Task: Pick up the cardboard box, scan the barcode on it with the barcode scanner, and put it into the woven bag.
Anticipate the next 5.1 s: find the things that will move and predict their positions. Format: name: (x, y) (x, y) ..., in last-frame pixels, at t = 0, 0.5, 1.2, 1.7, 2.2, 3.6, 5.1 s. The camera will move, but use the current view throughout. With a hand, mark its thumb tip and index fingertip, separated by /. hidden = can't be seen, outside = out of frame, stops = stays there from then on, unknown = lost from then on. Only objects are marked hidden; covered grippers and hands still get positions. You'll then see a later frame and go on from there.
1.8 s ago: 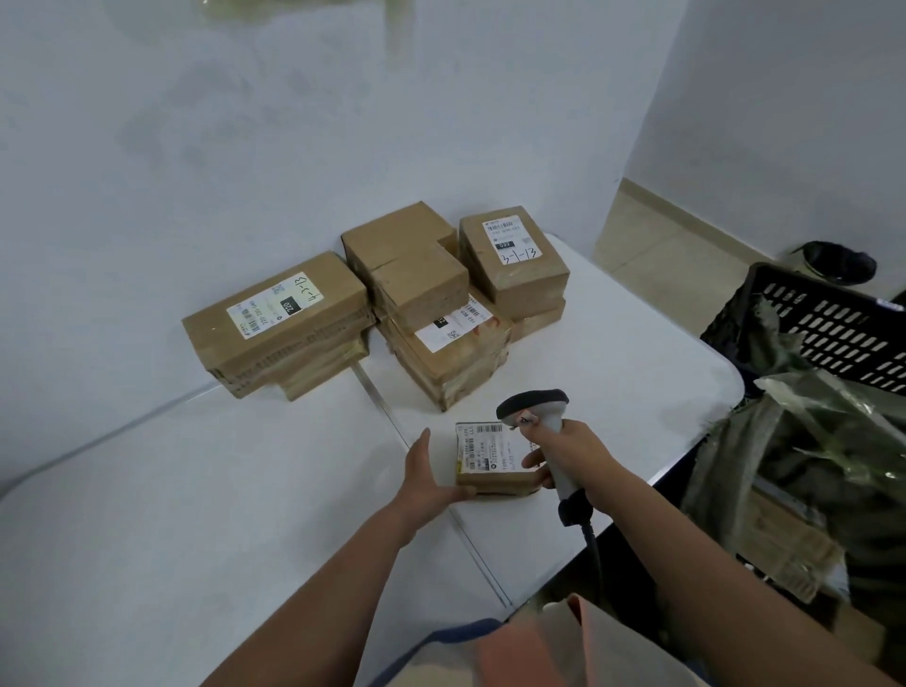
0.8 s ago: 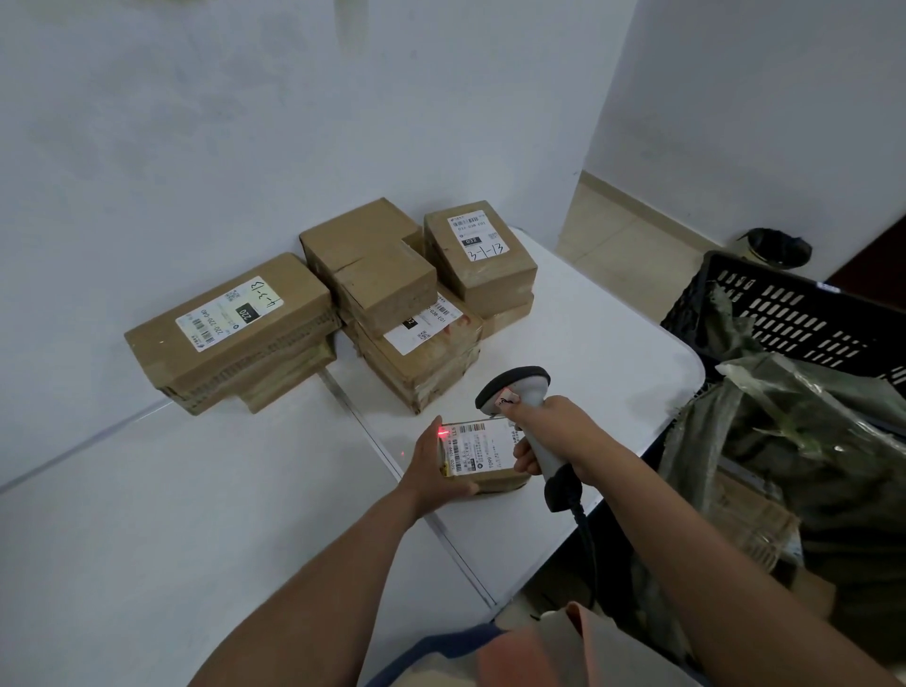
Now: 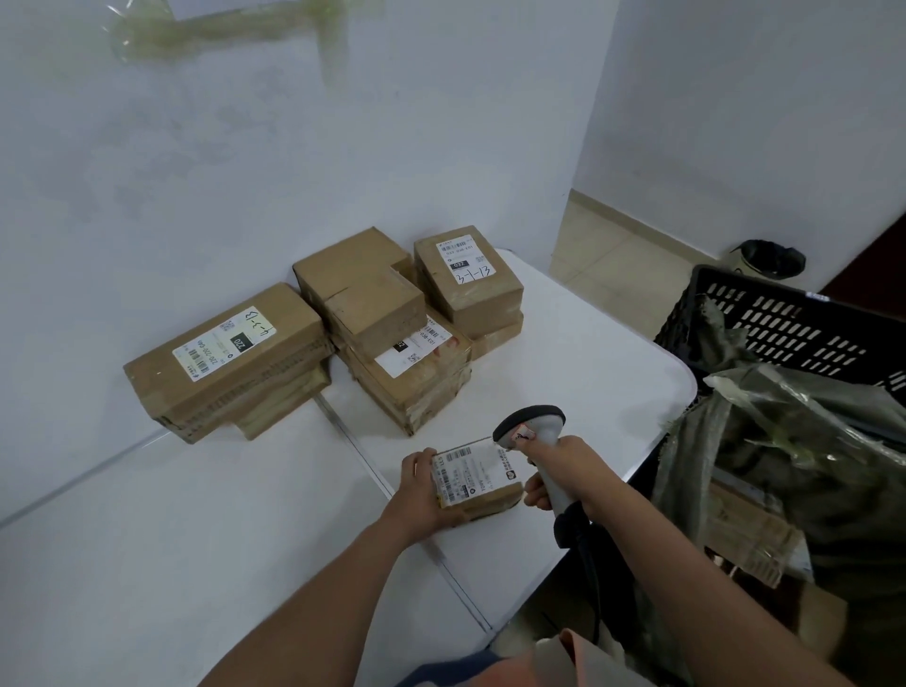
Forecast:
handheld barcode scanner: (542, 446) (740, 491) outside outside (780, 474) (299, 324) (477, 448)
small cardboard box with white label: (477, 477) (608, 527) (857, 573) (822, 551) stops
long cardboard box: (226, 357) (226, 357) (226, 357) (226, 357) (226, 357) (250, 360) (419, 504)
left hand: (472, 516)/(432, 447) (606, 529)/(574, 494) outside/(840, 513) (863, 590)/(838, 575) (634, 519)/(629, 513) (157, 385)/(187, 417) (412, 517)/(378, 499)
right hand: (514, 434)/(529, 466) (718, 469)/(711, 504) outside outside (757, 473)/(751, 488) (274, 328)/(290, 337) (454, 458)/(466, 470)

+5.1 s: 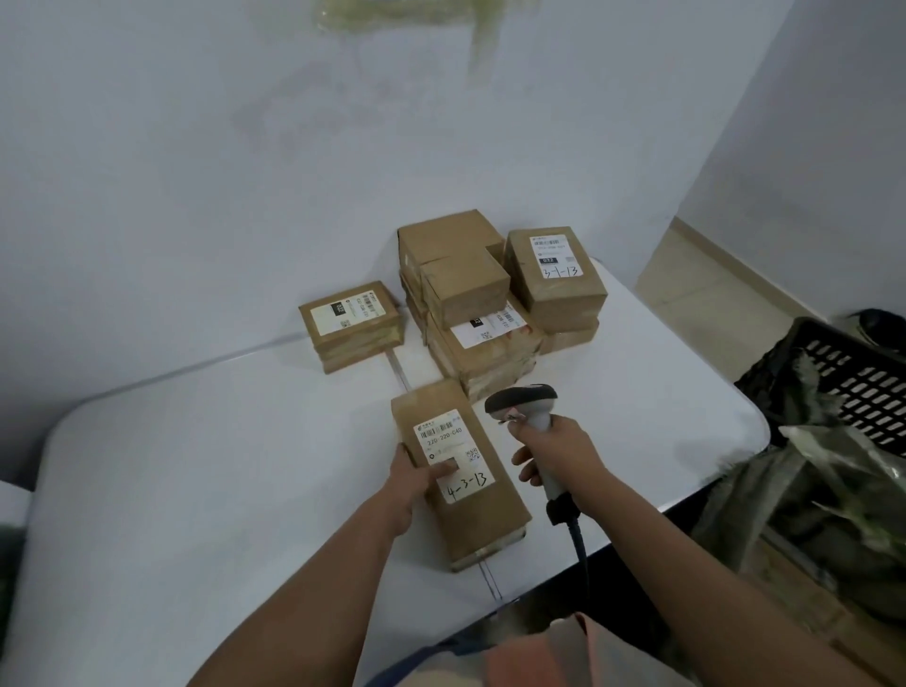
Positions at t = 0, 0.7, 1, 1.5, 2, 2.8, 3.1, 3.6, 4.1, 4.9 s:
handheld barcode scanner: (534, 422) (492, 404) (490, 404) (496, 402) (560, 464) (605, 488) (625, 495) (883, 550) outside outside
long cardboard box: (459, 470) (462, 470) (461, 470) (461, 470) (462, 477) (448, 484) (476, 510) (752, 603) outside outside
green woven bag: (814, 545) (814, 545) (814, 545) (814, 545) (814, 545) (814, 545) (814, 545) (814, 545) (814, 545) outside
left hand: (456, 473)/(427, 450) (469, 480)/(439, 474) (468, 482)/(439, 474) (470, 482)/(448, 475) (458, 499)/(441, 488) (497, 476)/(444, 428) (509, 522)/(475, 456) (777, 588)/(758, 536) outside/(897, 598) outside/(889, 659)
right hand: (511, 425)/(518, 440) (463, 402)/(489, 441) (463, 404)/(487, 436) (469, 402)/(489, 432) (532, 460)/(546, 481) (581, 482)/(586, 500) (600, 487)/(610, 512) (855, 530)/(839, 570) outside outside

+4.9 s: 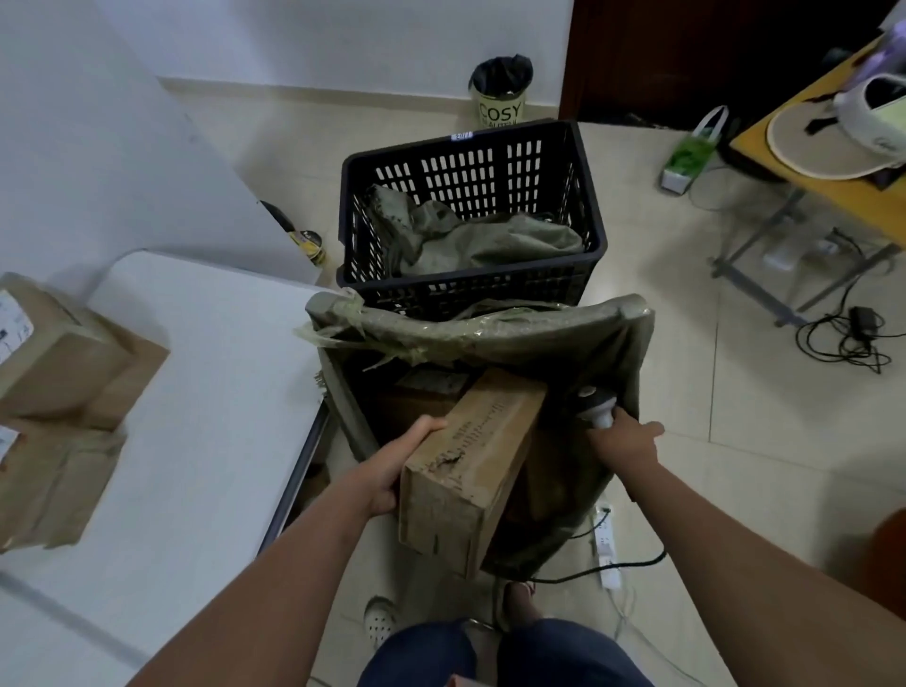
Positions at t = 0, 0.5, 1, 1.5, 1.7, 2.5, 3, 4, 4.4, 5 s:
handheld barcode scanner: (596, 411) (585, 430) (581, 463) (598, 471) (585, 468) (567, 457) (558, 452) (436, 446) (405, 436) (128, 468)
long cardboard box: (473, 465) (465, 465) (443, 503) (521, 521) (509, 505) (494, 488) (494, 488) (494, 488) (494, 488) hidden
green woven bag: (481, 425) (470, 423) (441, 455) (437, 460) (437, 460) (439, 460) (438, 460) (361, 528) (370, 512) outside
left hand: (452, 423)/(460, 447) (445, 420)/(459, 443) (479, 504)/(478, 462) (544, 524)/(549, 477) (505, 518)/(471, 460) (354, 489)/(309, 484) (347, 475)/(340, 471) (247, 480)/(229, 507) (286, 503)/(259, 520) (139, 569)/(147, 567)
right hand: (594, 429)/(605, 419) (574, 448)/(582, 455) (557, 479)/(559, 506) (565, 478)/(567, 486) (559, 477)/(562, 487) (554, 474)/(556, 489) (544, 470)/(553, 484) (425, 465)/(437, 475) (385, 445)/(399, 463) (96, 482)/(130, 487)

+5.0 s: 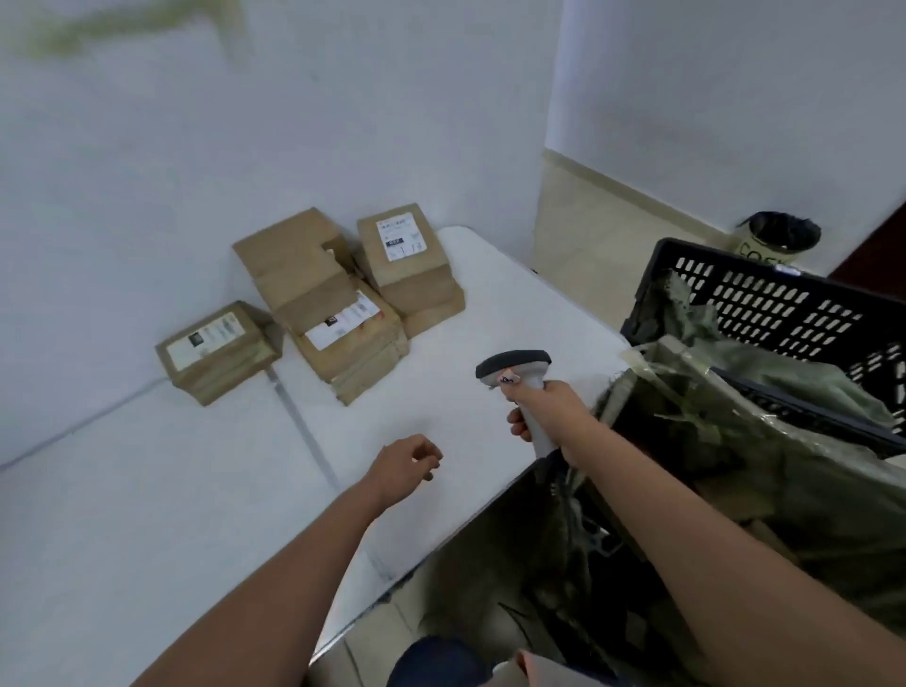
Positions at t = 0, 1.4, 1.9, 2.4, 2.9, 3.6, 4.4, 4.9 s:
handheld barcode scanner: (524, 385) (284, 341) (301, 380) (333, 397) (323, 388) (314, 387) (382, 404) (513, 441)
medium cardboard box with cream label: (217, 351) (225, 365) (254, 430) (313, 460) (340, 452) (342, 450) (332, 459) (431, 473)
left hand: (433, 459)/(439, 461) (218, 384)/(216, 357) (265, 448)/(252, 424) (317, 495)/(300, 445) (343, 482)/(319, 474) (341, 480)/(329, 473) (328, 471)/(292, 418) (439, 496)/(433, 435)
right hand: (503, 382)/(510, 400) (266, 351)/(278, 360) (278, 391)/(292, 403) (313, 407)/(327, 423) (300, 396)/(321, 415) (298, 397)/(315, 417) (361, 408)/(381, 428) (495, 438)/(503, 463)

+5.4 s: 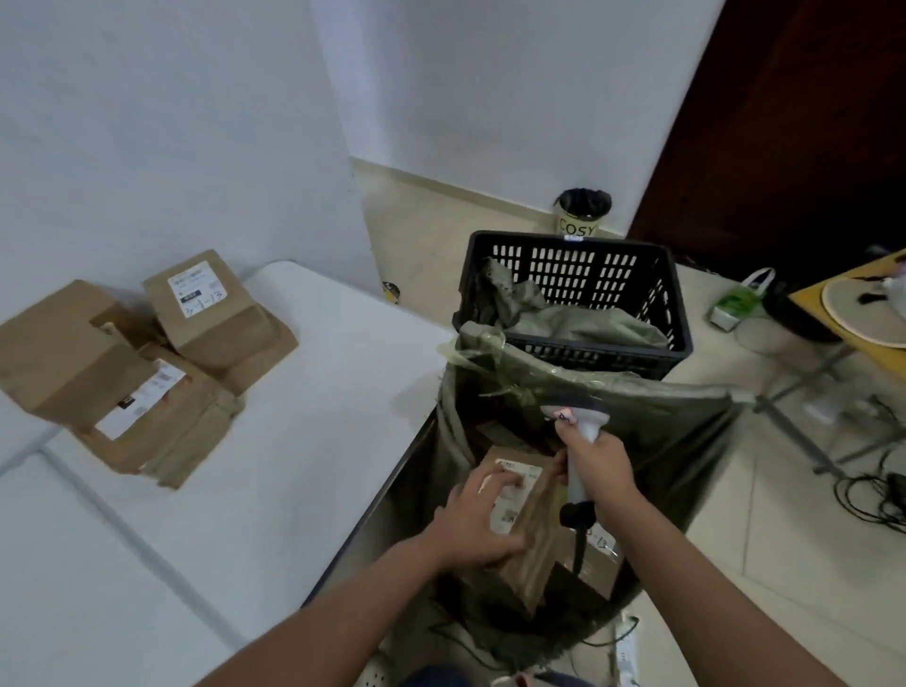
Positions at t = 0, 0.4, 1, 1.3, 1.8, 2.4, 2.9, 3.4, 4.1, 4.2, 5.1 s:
handheld barcode scanner: (579, 431) (635, 442) (682, 459) (665, 452) (527, 439) (254, 409) (155, 350) (155, 351) (269, 422) (288, 434) (317, 443)
medium cardboard box with cream label: (521, 517) (518, 460) (604, 478) (608, 481) (600, 488) stops
small cardboard box with white label: (78, 375) (78, 375) (78, 375) (78, 375) (78, 375) (78, 375) (80, 368) (107, 375) (221, 491) (240, 509) (255, 498)
green woven bag: (573, 489) (573, 489) (573, 489) (573, 489) (560, 496) (576, 427) stops
left hand: (531, 542)/(521, 476) (529, 415)/(488, 402) (579, 509)/(575, 453) (598, 518)/(597, 498) (397, 540)/(400, 527) (210, 517)/(232, 496) (85, 416)/(53, 371) (91, 418)/(72, 366) (154, 502)/(190, 514) (176, 519)/(212, 530) (261, 536)/(280, 476)
right hand: (558, 420)/(559, 447) (614, 437)/(614, 458) (663, 445)/(658, 470) (646, 449)/(646, 472) (508, 445)/(512, 463) (230, 415)/(250, 435) (127, 356)/(158, 375) (128, 360)/(155, 379) (249, 424)/(256, 450) (266, 438)/(276, 462) (297, 453)/(308, 471)

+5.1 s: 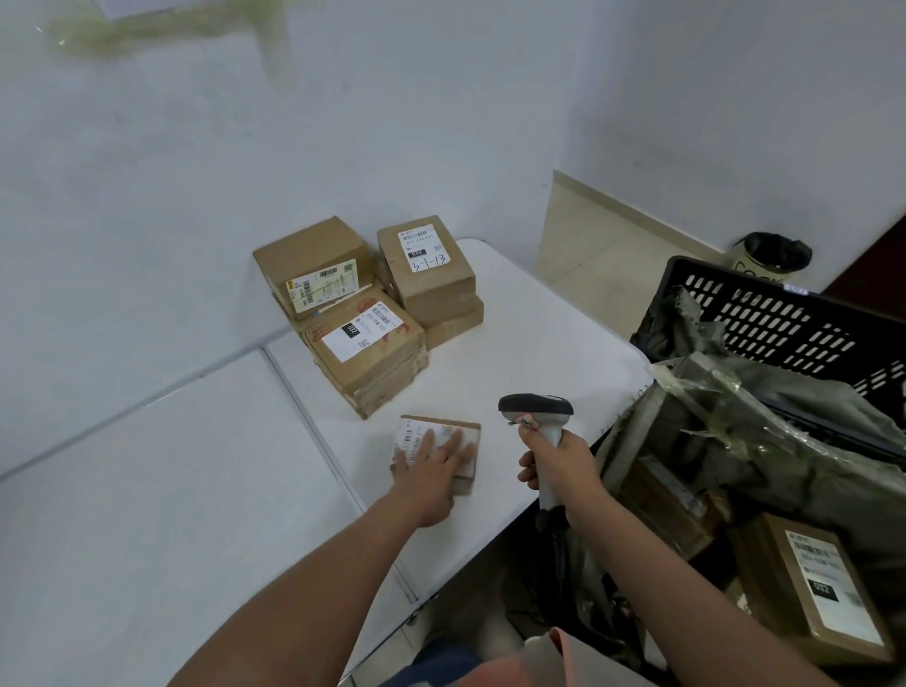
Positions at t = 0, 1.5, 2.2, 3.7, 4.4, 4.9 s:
handheld barcode scanner: (542, 426) (492, 393) (527, 407) (877, 550) (605, 406) (444, 323)
small cardboard box with white label: (437, 452) (457, 443) (461, 441) (707, 469) stops
left hand: (445, 490)/(472, 441) (439, 493)/(470, 455) (439, 470)/(457, 450) (735, 512)/(716, 485) (490, 454)/(499, 451) (353, 385)/(353, 356)
right hand: (523, 429)/(524, 449) (470, 395)/(488, 422) (508, 406)/(522, 433) (851, 539)/(858, 563) (592, 412)/(599, 437) (428, 328)/(440, 348)

